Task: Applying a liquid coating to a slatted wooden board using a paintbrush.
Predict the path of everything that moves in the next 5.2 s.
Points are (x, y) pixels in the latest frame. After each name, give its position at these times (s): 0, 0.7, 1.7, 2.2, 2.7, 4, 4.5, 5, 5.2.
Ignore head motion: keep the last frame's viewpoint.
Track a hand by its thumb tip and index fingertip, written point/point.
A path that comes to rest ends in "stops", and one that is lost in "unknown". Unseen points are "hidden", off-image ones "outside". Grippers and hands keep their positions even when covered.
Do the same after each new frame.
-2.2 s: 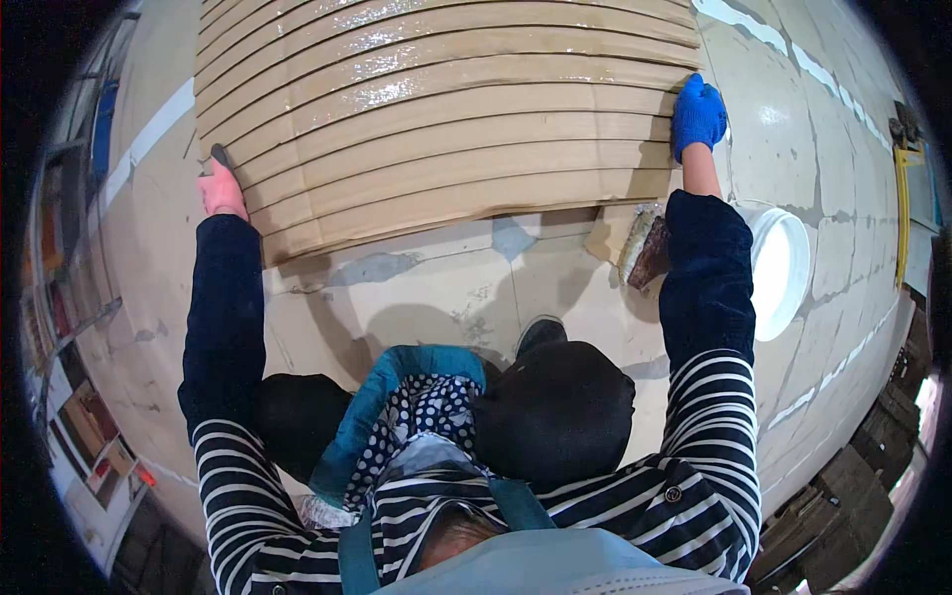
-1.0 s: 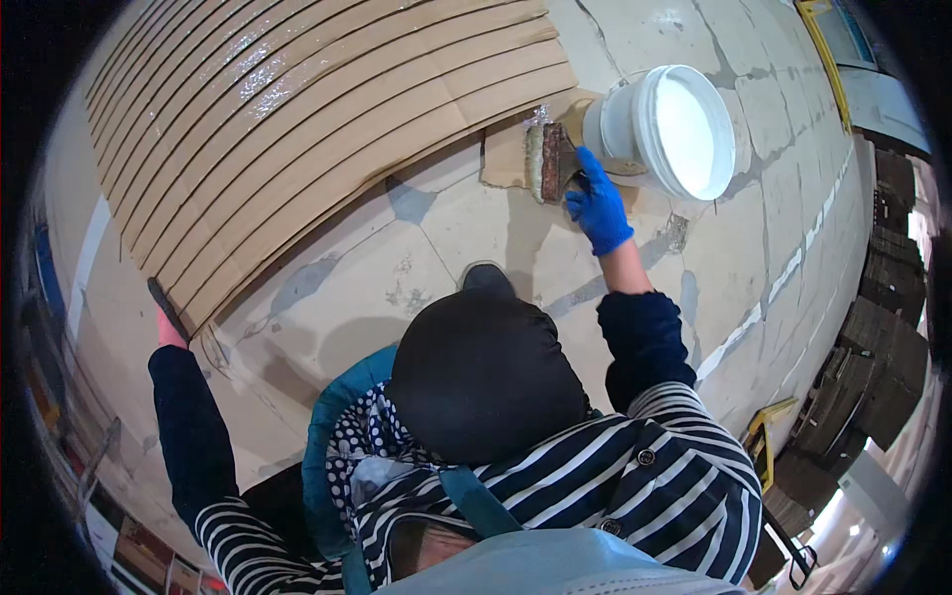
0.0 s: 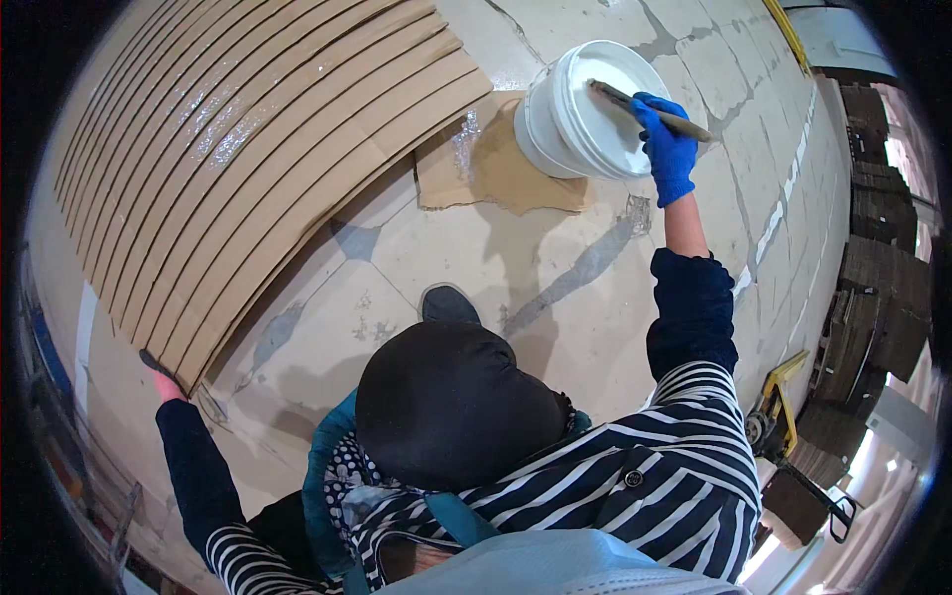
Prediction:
wide wooden-handled paintbrush: (637, 107) (711, 119) (328, 166) (269, 206) (258, 245) (154, 238) (155, 212) (188, 292) (234, 316)
left hand: (142, 350)/(155, 339) (144, 350)/(156, 340) (171, 348)/(160, 343) stops
right hand: (641, 107)/(645, 104) (733, 134)/(712, 113) (337, 178)/(326, 156) (245, 206)/(258, 197) (221, 243)/(239, 232) (141, 265)/(150, 243) (140, 213)/(147, 202) (179, 309)/(177, 306) (214, 328)/(215, 323)

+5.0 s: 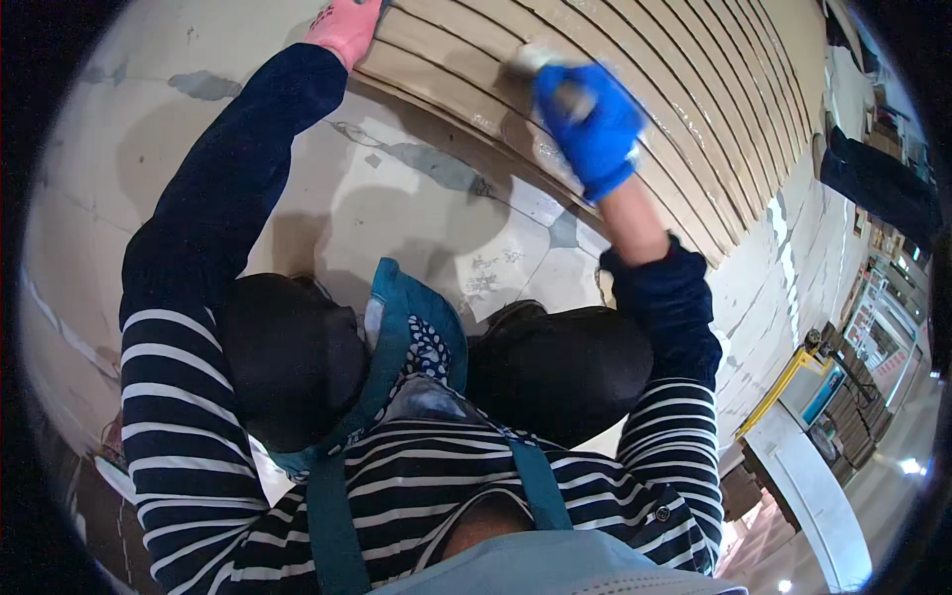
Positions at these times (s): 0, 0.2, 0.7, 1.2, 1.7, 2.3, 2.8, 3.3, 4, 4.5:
wide wooden-handled paintbrush: (550, 85) (533, 158) (650, 217) (681, 201) (718, 213) (681, 252) (741, 209) (736, 221) (612, 253) (566, 214)
left hand: (365, 16)/outside (359, 11)/outside (339, 9)/outside (321, 8)/outside outside (306, 0)/outside (295, 2)/outside outside outside (305, 5)/outside
right hand: (552, 88)/(557, 86) (536, 147)/(540, 146) (656, 201)/(654, 203) (691, 188)/(686, 190) (726, 210)/(718, 206) (696, 258)/(704, 237) (742, 209)/(746, 198) (742, 212)/(738, 205) (633, 250)/(634, 247) (574, 210)/(575, 210)

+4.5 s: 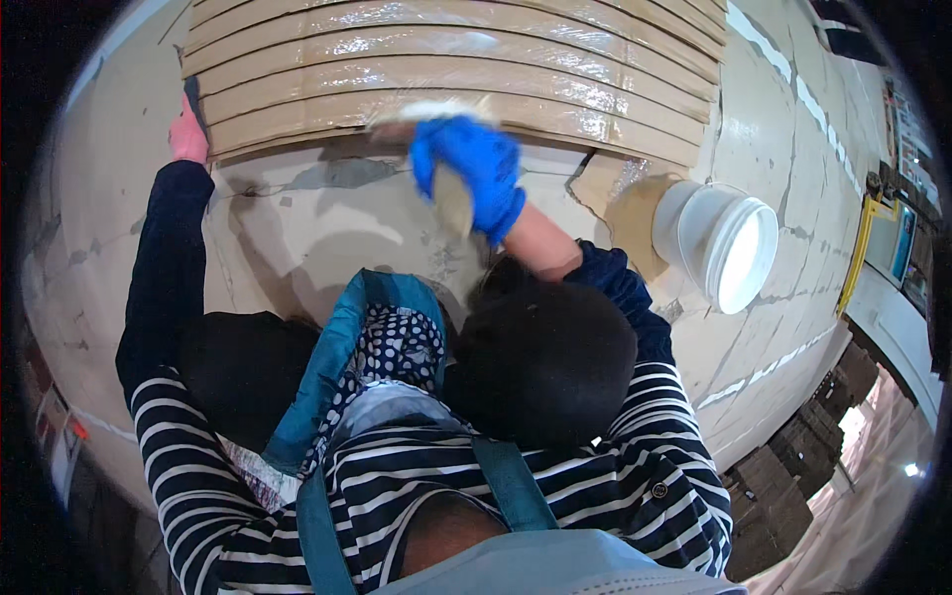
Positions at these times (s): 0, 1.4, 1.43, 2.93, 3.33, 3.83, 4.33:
wide wooden-handled paintbrush: (439, 152) (461, 135) (435, 162) (584, 39) outside hidden (366, 58)
left hand: (191, 118)/(182, 94) (198, 114)/(192, 85) (198, 114)/(193, 85) (207, 128)/(195, 108) (209, 137)/(198, 113) (214, 134)/(207, 111) (212, 97)/(215, 115)
right hand: (445, 143)/(447, 142) (490, 110)/(492, 117) (455, 151)/(456, 152) (591, 24)/(593, 28) unknown

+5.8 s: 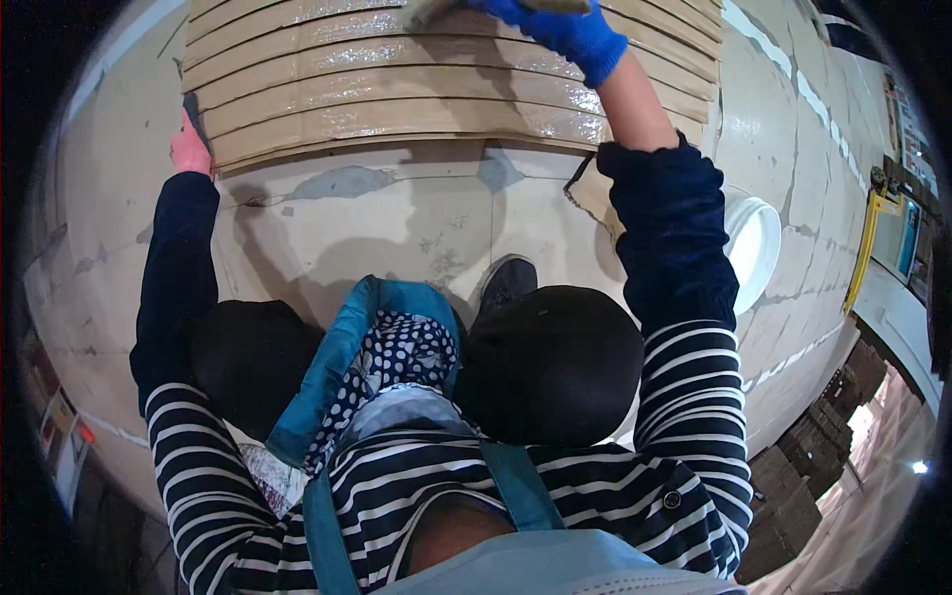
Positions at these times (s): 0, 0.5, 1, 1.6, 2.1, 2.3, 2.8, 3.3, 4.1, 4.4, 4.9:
wide wooden-handled paintbrush: (469, 6) (700, 30) (606, 232) (640, 206) stops
fanned stack of brown cardboard sheets: (446, 45) (446, 45) (446, 45) (446, 45) (467, 35) (462, 39) (466, 36) (459, 48) (434, 35) (439, 46) (458, 49)
left hand: (191, 130)/(182, 109) (190, 131)/(180, 109) (184, 126)/(174, 110) (194, 120)/(192, 151) (197, 115)/(195, 152) (197, 113)/(193, 152) (172, 138)/(164, 127) (179, 100)/(179, 114) (187, 90)/(191, 109) (186, 101)/(179, 107) (196, 118)/(190, 144)
right hand: outside (658, 7)/(653, 5) (619, 215)/(613, 211) (632, 250)/(626, 240) (688, 120)/(683, 144) (687, 120)/(688, 138) (716, 136)/(708, 135) (710, 108)/(701, 123) (711, 101)/(705, 123) (721, 106)/(713, 129) (690, 114)/(700, 135)

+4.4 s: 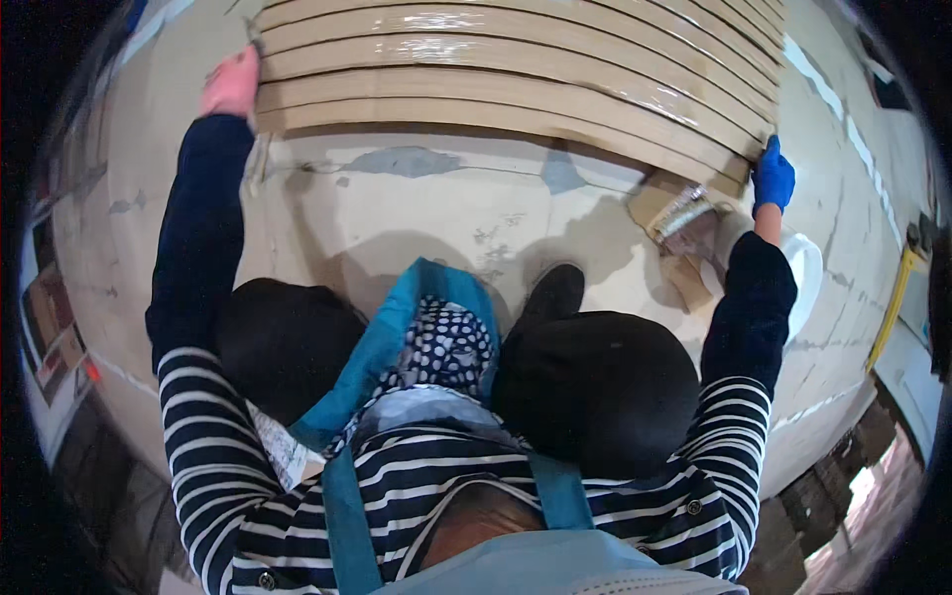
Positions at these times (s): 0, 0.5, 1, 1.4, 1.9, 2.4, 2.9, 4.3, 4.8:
fanned stack of brown cardboard sheets: (521, 42) (541, 49) (541, 51) (541, 50) (546, 48) (546, 48) (527, 47) (531, 39) (551, 40)
left hand: (253, 57)/(243, 63) (259, 77)/(248, 102) (236, 85)/(241, 83) (238, 80)/(240, 93) (229, 95)/(239, 115) (237, 75)/(246, 80) (244, 68)/(245, 77) (263, 37)/(257, 51) (263, 76)/(257, 110)
right hand: (780, 142)/(769, 164) (750, 146)/(756, 169) (765, 166)/(749, 165) (772, 160)/(759, 178) (765, 168)/(755, 194) (759, 161)/(754, 161) (764, 143)/(753, 155) (764, 115)/(755, 131) (740, 151)/(742, 167)

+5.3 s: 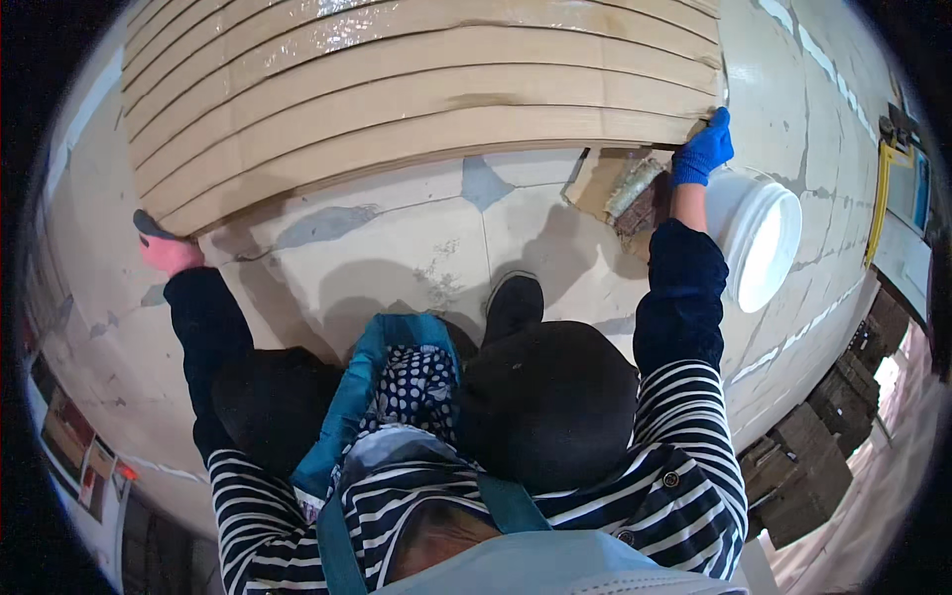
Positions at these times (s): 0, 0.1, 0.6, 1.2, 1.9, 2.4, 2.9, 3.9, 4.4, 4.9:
fanned stack of brown cardboard sheets: (416, 52) (415, 58) (408, 69) (398, 61) (405, 71) (412, 64) (405, 69) (410, 33) (409, 23) (416, 15)
left hand: (157, 208)/(151, 201) (144, 204)/(154, 194) (140, 189)/(154, 187) (154, 184)/(158, 187) (143, 210)/(156, 218) (146, 196)/(157, 191) (152, 184)/(159, 186) (162, 156)/(184, 149) (143, 111)/(159, 106) (140, 123)/(144, 121)
right hand: (718, 107)/(707, 104) (718, 101)/(700, 101) (713, 84)/(698, 97) (712, 85)/(699, 99) (710, 103)/(704, 125) (714, 94)/(693, 105) (705, 79)/(698, 92) (688, 69)/(688, 70) (709, 15)/(700, 19) (696, 19)/(694, 22)

